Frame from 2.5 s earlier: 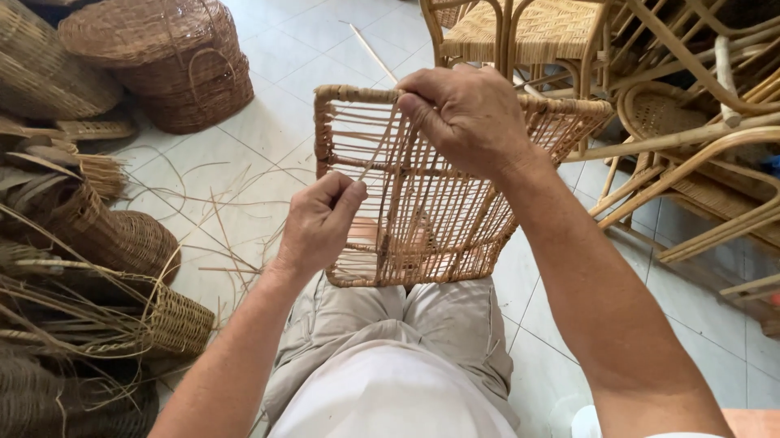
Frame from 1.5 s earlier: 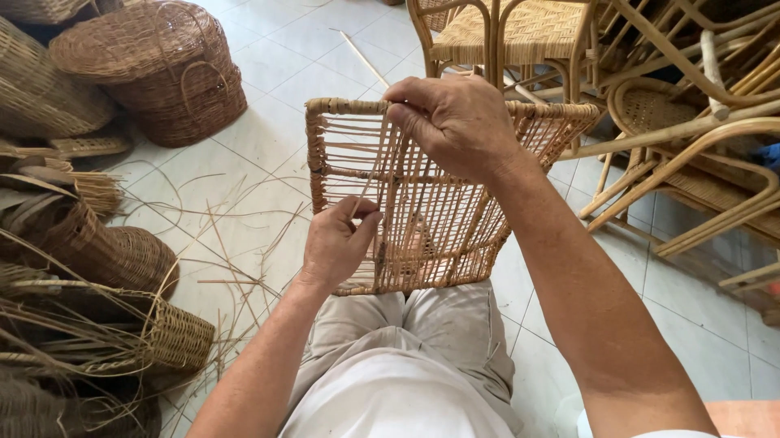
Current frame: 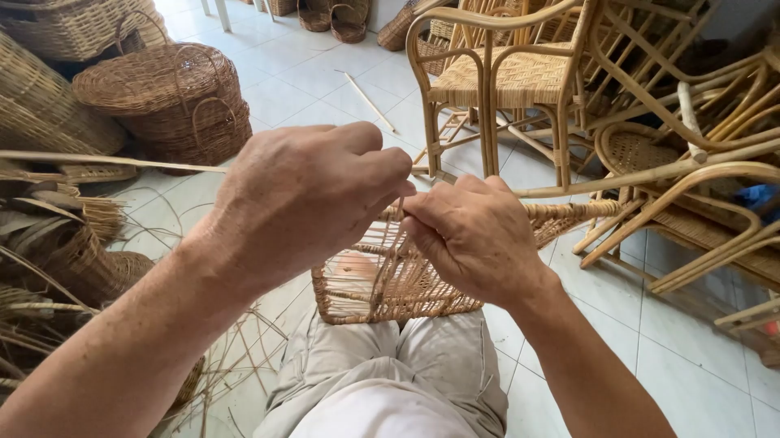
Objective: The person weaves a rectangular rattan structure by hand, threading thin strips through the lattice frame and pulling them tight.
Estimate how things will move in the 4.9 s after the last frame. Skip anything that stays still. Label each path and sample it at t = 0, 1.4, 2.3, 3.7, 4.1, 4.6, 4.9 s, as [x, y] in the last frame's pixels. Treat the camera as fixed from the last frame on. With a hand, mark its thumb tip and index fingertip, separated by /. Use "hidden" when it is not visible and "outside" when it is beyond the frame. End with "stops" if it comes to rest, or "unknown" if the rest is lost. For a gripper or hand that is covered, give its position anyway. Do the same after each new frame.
rectangular woven rattan panel: [408, 265] [467, 313] [450, 297] [440, 287] [437, 284] [404, 285] [404, 287]
long thin rattan strip: [158, 164] [273, 316] [199, 202] [483, 181] [467, 171] [506, 319] [496, 346]
left hand: [406, 185]/[371, 186] [429, 392]/[440, 398] [352, 258]/[321, 273] [343, 244]/[352, 242] [274, 182]/[272, 187] [421, 152]/[411, 153] [439, 175]/[423, 173]
right hand: [407, 223]/[409, 211] [440, 401]/[429, 370] [416, 322]/[427, 308] [412, 294]/[439, 269] [412, 284]/[413, 217] [410, 269]/[423, 257] [408, 264]/[425, 254]

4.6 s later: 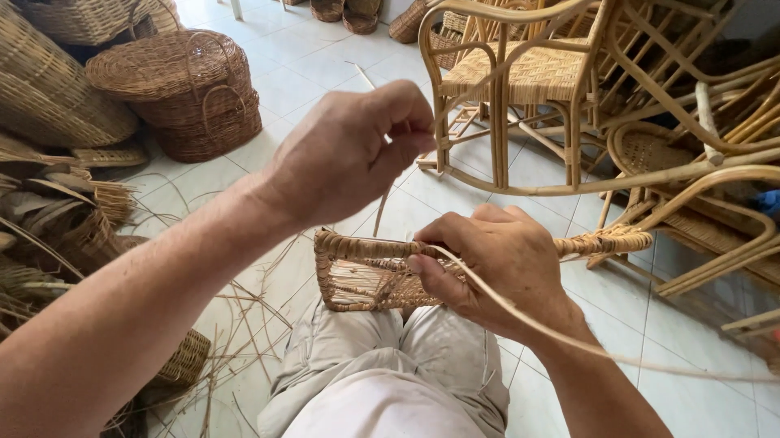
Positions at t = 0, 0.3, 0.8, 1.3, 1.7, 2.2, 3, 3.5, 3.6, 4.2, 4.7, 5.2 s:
rectangular woven rattan panel: [408, 274] [408, 275] [423, 272] [444, 259] [450, 258] [449, 256] [450, 245] [442, 269] [441, 272] [499, 319] [488, 340] [489, 332]
long thin rattan strip: [512, 310] [500, 338] [492, 157] [472, 206] [537, 221] [589, 193] [328, 303] hidden hidden hidden [410, 392] [423, 382]
left hand: [430, 136]/[419, 136] [448, 159]/[432, 157] [416, 202]/[426, 171] [379, 242]/[414, 144] [399, 243]/[407, 146] [365, 200]/[417, 168] [316, 344]/[316, 378] [251, 338]/[207, 283] [249, 317]/[215, 269] [376, 368]/[356, 372] [408, 398]/[421, 363] [400, 390]/[409, 382]
right hand: [414, 257]/[428, 245] [413, 252]/[431, 243] [413, 232]/[432, 220] [409, 202]/[431, 198] [410, 196]/[431, 195] [409, 185]/[422, 183] [407, 169]/[424, 175] [409, 207]/[430, 209] [410, 216]/[430, 216] [428, 385]/[439, 343] [427, 419]/[434, 378] [430, 400]/[435, 359]

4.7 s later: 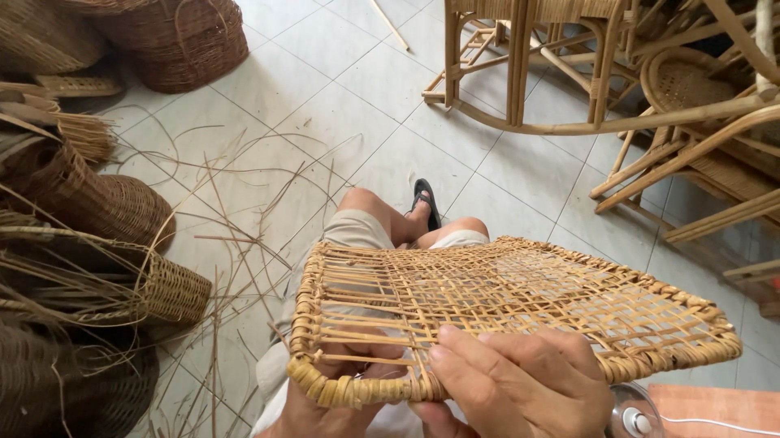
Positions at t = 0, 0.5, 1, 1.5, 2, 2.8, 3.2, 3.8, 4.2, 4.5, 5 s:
rectangular woven rattan panel: [500, 304] [504, 299] [511, 271] [499, 265] [555, 266] [511, 300] [498, 284] [434, 216] [364, 231] [353, 232] [373, 237]
long thin rattan strip: [408, 359] [423, 353] [415, 344] [419, 375] [150, 192] [428, 337] [425, 386] [173, 374] [205, 319] [207, 341] [237, 325]
left hand: [406, 358]/[421, 323] [397, 358]/[407, 347] [399, 365]/[412, 347] [405, 390]/[399, 400] [444, 282]/[405, 321] [423, 323]/[403, 336] [418, 367]/[372, 371] [443, 317]/[403, 331] [422, 285]/[407, 294] [419, 281]/[405, 293] [460, 299]/[442, 307]
right hand: [428, 399]/[437, 351] [432, 385]/[440, 333] [430, 342]/[417, 306] [440, 330]/[425, 290] [435, 335]/[438, 294] [520, 353]/[432, 322] [510, 374]/[416, 310] [468, 308]/[451, 297] [446, 283]/[428, 247] [439, 290]/[437, 247] [473, 303]/[474, 264]

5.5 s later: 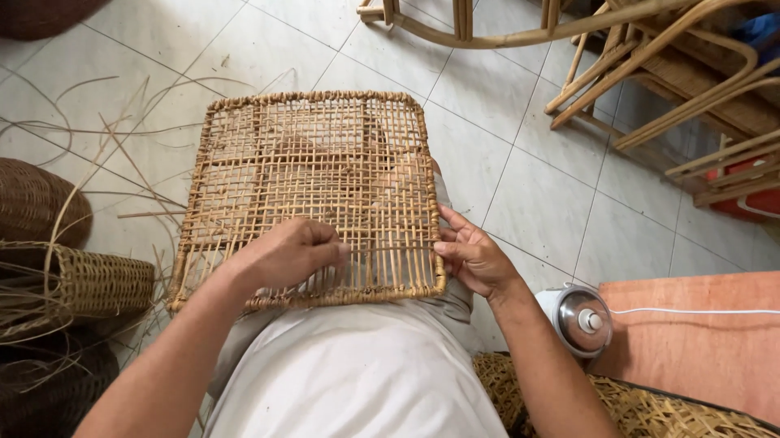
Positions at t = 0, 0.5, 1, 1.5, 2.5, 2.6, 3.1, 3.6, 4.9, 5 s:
rectangular woven rattan panel: [314, 195] [329, 195] [312, 194] [312, 211] [305, 201] [306, 202] [304, 204] [309, 199] [332, 194] [332, 194]
long thin rattan strip: [366, 249] [218, 291] [203, 298] [353, 248] [254, 191] [254, 185] [238, 187] [242, 194] [284, 155] [298, 173]
left hand: [344, 252]/[337, 270] [367, 267]/[348, 274] [353, 262]/[335, 270] [318, 236]/[307, 209] [341, 224]/[359, 228] [342, 224]/[360, 228] [336, 218]/[354, 224] [327, 221]/[347, 226] [353, 210]/[365, 227] [355, 205]/[367, 215]
right hand: [438, 249]/[434, 207] [455, 269]/[456, 227] [426, 255]/[414, 232] [389, 253]/[388, 263] [421, 255]/[413, 247] [412, 256]/[402, 248] [411, 254]/[404, 249] [443, 246]/[442, 222] [402, 263]/[388, 263] [402, 258]/[388, 261]

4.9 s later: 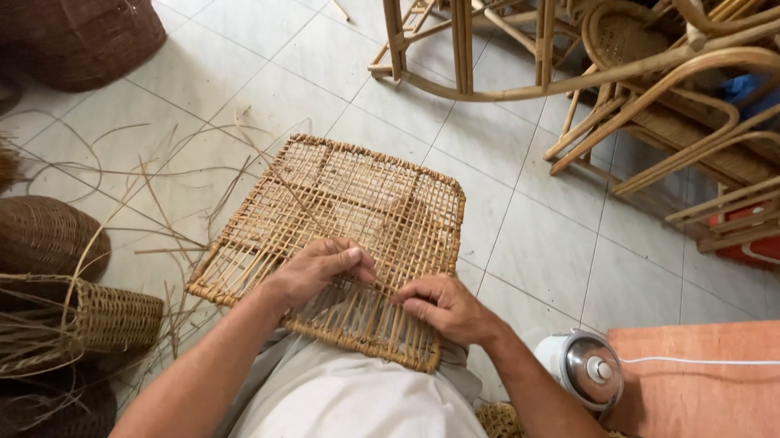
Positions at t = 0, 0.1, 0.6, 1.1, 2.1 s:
rectangular woven rattan panel: [341, 237] [341, 237] [337, 233] [346, 211] [344, 206]
long thin rattan strip: [299, 201] [310, 217] [334, 191] [320, 170] hidden
left hand: [360, 252]/[371, 269] [362, 248]/[373, 257] [257, 302]/[247, 284] [256, 229]/[250, 210] [304, 228]/[303, 227]
right hand: [405, 304]/[392, 304] [406, 299]/[392, 302] [396, 288]/[388, 289] [351, 266]/[347, 265] [418, 198]/[438, 170]

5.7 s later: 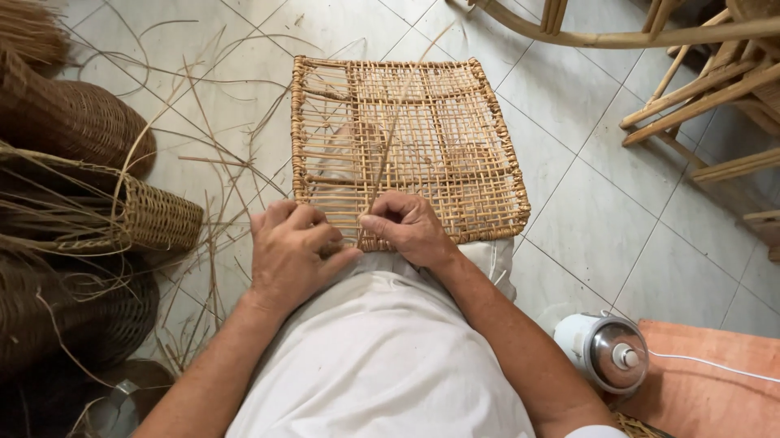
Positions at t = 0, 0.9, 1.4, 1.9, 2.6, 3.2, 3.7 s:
long thin rattan strip: [388, 146] hidden hidden [399, 247] [406, 366] [546, 231] [612, 225]

